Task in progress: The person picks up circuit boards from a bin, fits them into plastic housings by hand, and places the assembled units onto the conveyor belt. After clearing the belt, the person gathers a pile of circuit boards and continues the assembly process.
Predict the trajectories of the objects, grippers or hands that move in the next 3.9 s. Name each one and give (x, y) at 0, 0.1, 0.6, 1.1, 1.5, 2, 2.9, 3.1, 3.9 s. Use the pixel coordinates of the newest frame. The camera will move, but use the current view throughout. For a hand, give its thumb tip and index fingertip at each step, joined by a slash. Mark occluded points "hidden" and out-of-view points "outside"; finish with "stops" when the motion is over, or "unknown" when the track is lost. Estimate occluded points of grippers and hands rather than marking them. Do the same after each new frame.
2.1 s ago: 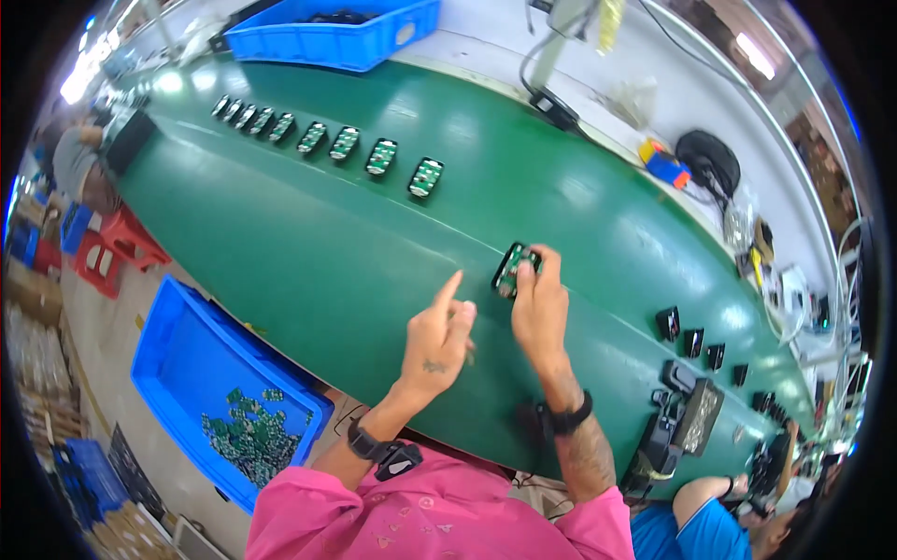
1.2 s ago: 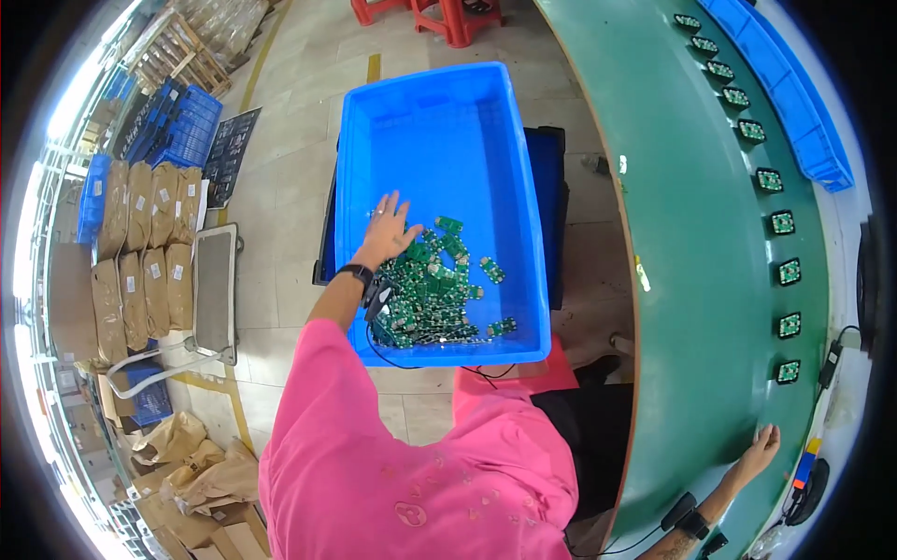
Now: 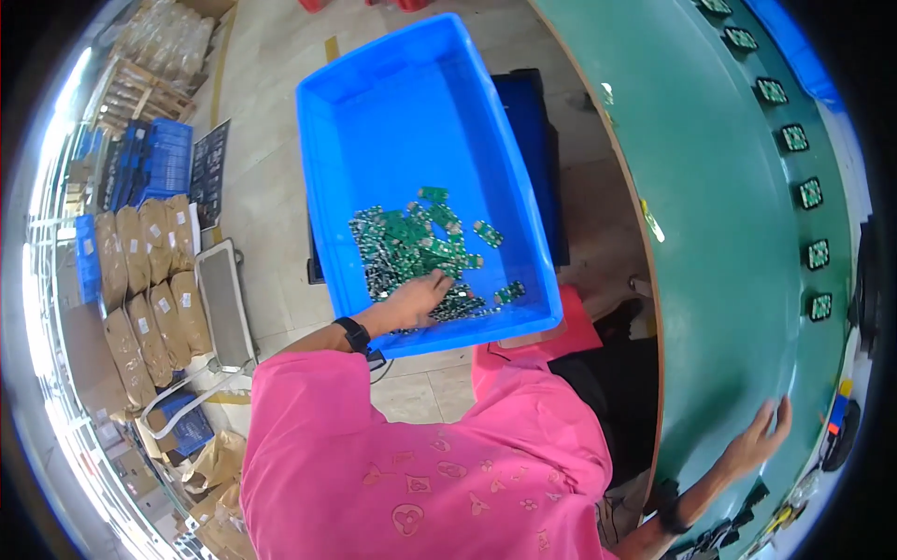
bunch of green circuit boards: (421, 284) (421, 284) (421, 284) (421, 284) (421, 284) (425, 297) (414, 311) (421, 314) (427, 295)
left hand: (434, 324)/(449, 282) (434, 321)/(448, 284) (393, 207)/(372, 191) (386, 230)/(365, 225) (396, 255)/(369, 248) (403, 291)/(378, 277) (388, 287)/(374, 297) (396, 288)/(377, 307) (409, 265)/(381, 268)
right hand: (771, 405)/(784, 397) (743, 426)/(760, 410) (473, 330)/(479, 297) (483, 353)/(483, 320) (483, 352)/(485, 321) (472, 300)/(487, 292) (422, 290)/(438, 305) (428, 289)/(436, 308) (426, 285)/(420, 291)

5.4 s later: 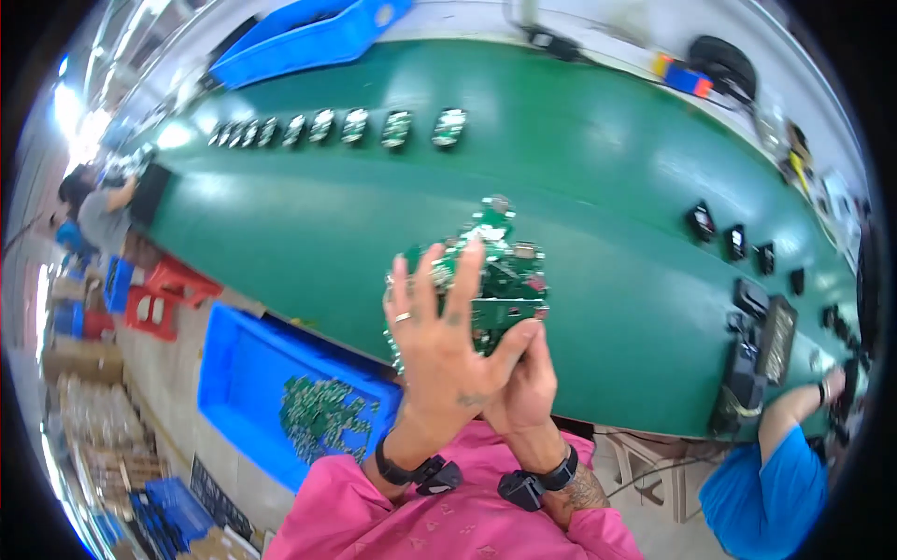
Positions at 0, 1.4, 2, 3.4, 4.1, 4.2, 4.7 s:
bunch of green circuit boards: (484, 287) (666, 320) (684, 318) stops
black plastic housing: (701, 221) (701, 221) (701, 221) (623, 319) (628, 286) (625, 288) (614, 307)
left hand: (528, 326)/(469, 250) (589, 373)/(628, 266) (615, 386)/(666, 292) (600, 361)/(613, 312) (595, 327)/(617, 324) (593, 326)/(616, 324) (618, 329)/(616, 339)
right hand: (537, 329)/(497, 297) (681, 369)/(730, 360) (683, 363)/(731, 355) (616, 350)/(624, 341) (616, 340)/(627, 331) (617, 338)/(629, 329) (683, 345)/(686, 316)

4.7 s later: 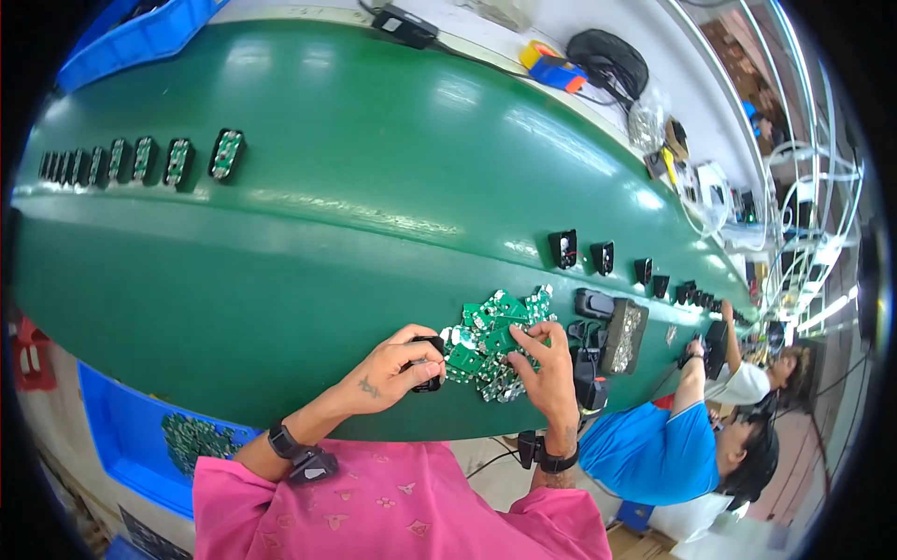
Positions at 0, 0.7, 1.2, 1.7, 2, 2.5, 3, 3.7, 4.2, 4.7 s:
black plastic housing: (426, 363) (434, 362) (442, 349) (458, 351) (451, 345) (443, 328) (453, 318) (463, 329) (449, 313) (451, 325)
small green circuit board: (510, 340) (460, 364) (454, 367) (458, 358) (453, 350) (445, 336) (462, 336) (472, 342) (461, 335) (460, 347)
left hand: (436, 370)/(436, 375) (439, 370)/(443, 369) (442, 390)/(440, 320) (446, 386)/(452, 318) (434, 361)/(445, 316) (429, 350)/(437, 305) (432, 345)/(442, 297) (442, 360)/(465, 316) (444, 331)/(446, 281) (432, 350)/(458, 303)
right hand: (515, 359)/(517, 333) (470, 367)/(466, 358) (462, 361)/(465, 359) (463, 354)/(465, 353) (463, 347)/(466, 343) (443, 354)/(437, 339) (457, 354)/(459, 354) (459, 360)/(461, 361) (472, 338)/(473, 339) (469, 338)/(463, 344)

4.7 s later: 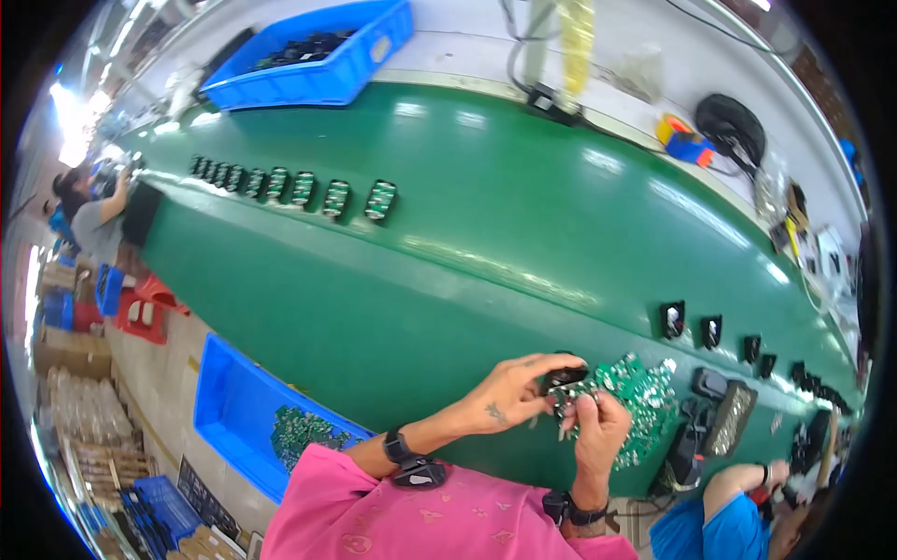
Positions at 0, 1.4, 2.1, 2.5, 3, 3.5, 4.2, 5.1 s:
black plastic housing: (565, 379) (553, 381) (465, 352) (397, 300) (391, 213) stops
black plastic housing: (673, 319) (673, 319) (673, 319) (673, 319) (673, 319) (641, 310) (525, 382) (541, 394)
small green circuit board: (569, 400) (554, 382) (464, 352) (396, 300) (390, 213) stops
small green circuit board: hidden hidden hidden hidden hidden hidden (624, 374) (554, 399)
left hand: (545, 402)/(577, 363) (540, 373)/(549, 354) (476, 347)/(484, 329) (410, 320)/(400, 294) (392, 339)/(392, 316) (466, 369)/(474, 335) (533, 393)/(539, 393) (545, 425)/(564, 357)
right hand: (580, 397)/(574, 401) (554, 387)/(568, 355) (492, 352)/(498, 326) (434, 291)/(441, 274) (470, 230)/(494, 215) (623, 320)/(643, 326) (612, 393)/(628, 378) (566, 408)/(574, 402)

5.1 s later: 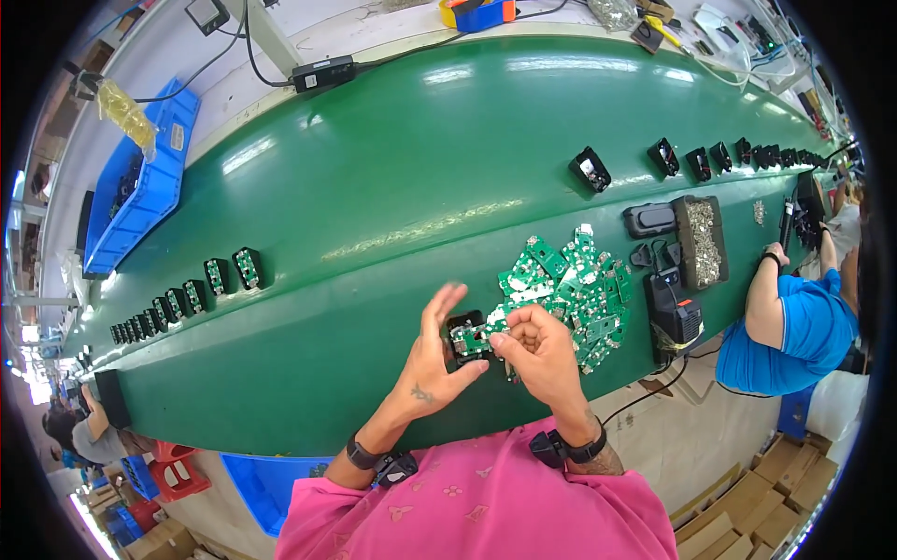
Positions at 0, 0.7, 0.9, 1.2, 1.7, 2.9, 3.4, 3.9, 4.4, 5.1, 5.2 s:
left hand: (486, 365)/(462, 291) (472, 344)/(466, 294) (473, 346)/(467, 295) (478, 351)/(478, 303) (469, 352)/(465, 294) (474, 354)/(471, 288) (472, 351)/(473, 299) (483, 358)/(473, 298) (464, 339)/(468, 301) (469, 339)/(472, 296) (471, 333)/(472, 295)
right hand: (496, 337)/(505, 326) (493, 339)/(487, 325) (484, 344)/(476, 333) (482, 349)/(479, 340) (490, 356)/(493, 354) (497, 357)/(500, 355) (490, 350)/(494, 350) (501, 331)/(500, 328) (478, 343)/(484, 354) (487, 335)/(498, 344) (487, 332)/(499, 344)

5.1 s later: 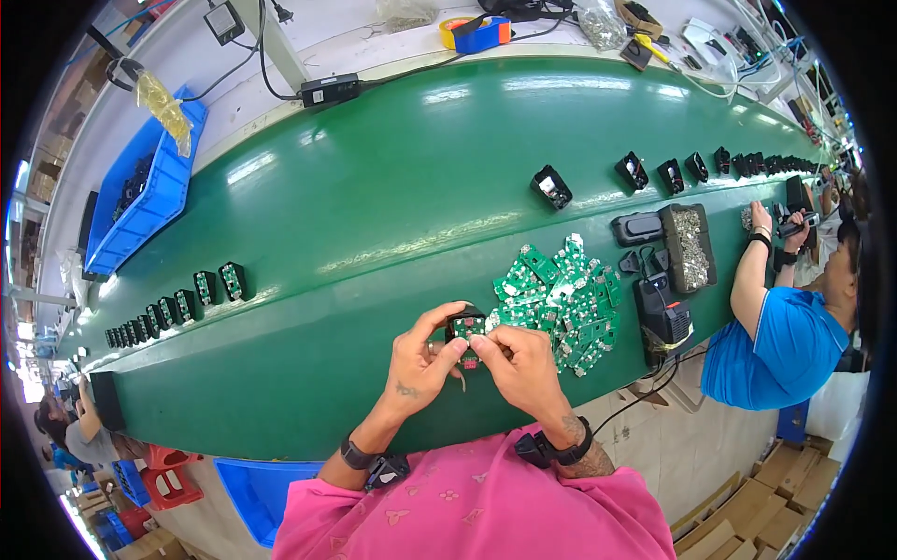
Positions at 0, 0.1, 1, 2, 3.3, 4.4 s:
black plastic housing: (467, 335) (468, 334) (388, 320) (260, 274) stops
black plastic housing: (552, 188) (552, 188) (552, 188) (552, 188) (414, 333) (420, 332)
small green circuit board: (468, 337) (470, 337) (387, 315) (260, 273) stops
small green circuit board: hidden hidden hidden hidden (490, 300) (438, 334)
left hand: (458, 346)/(461, 303) (460, 340)/(461, 303) (386, 310)/(385, 290) (271, 308)/(280, 309) (442, 352)/(416, 306) (440, 350)/(420, 294)
right hand: (476, 341)/(487, 351) (476, 338)/(488, 350) (398, 319)/(400, 293) (364, 225)/(378, 186) (491, 313)/(499, 296) (457, 324)/(464, 336)

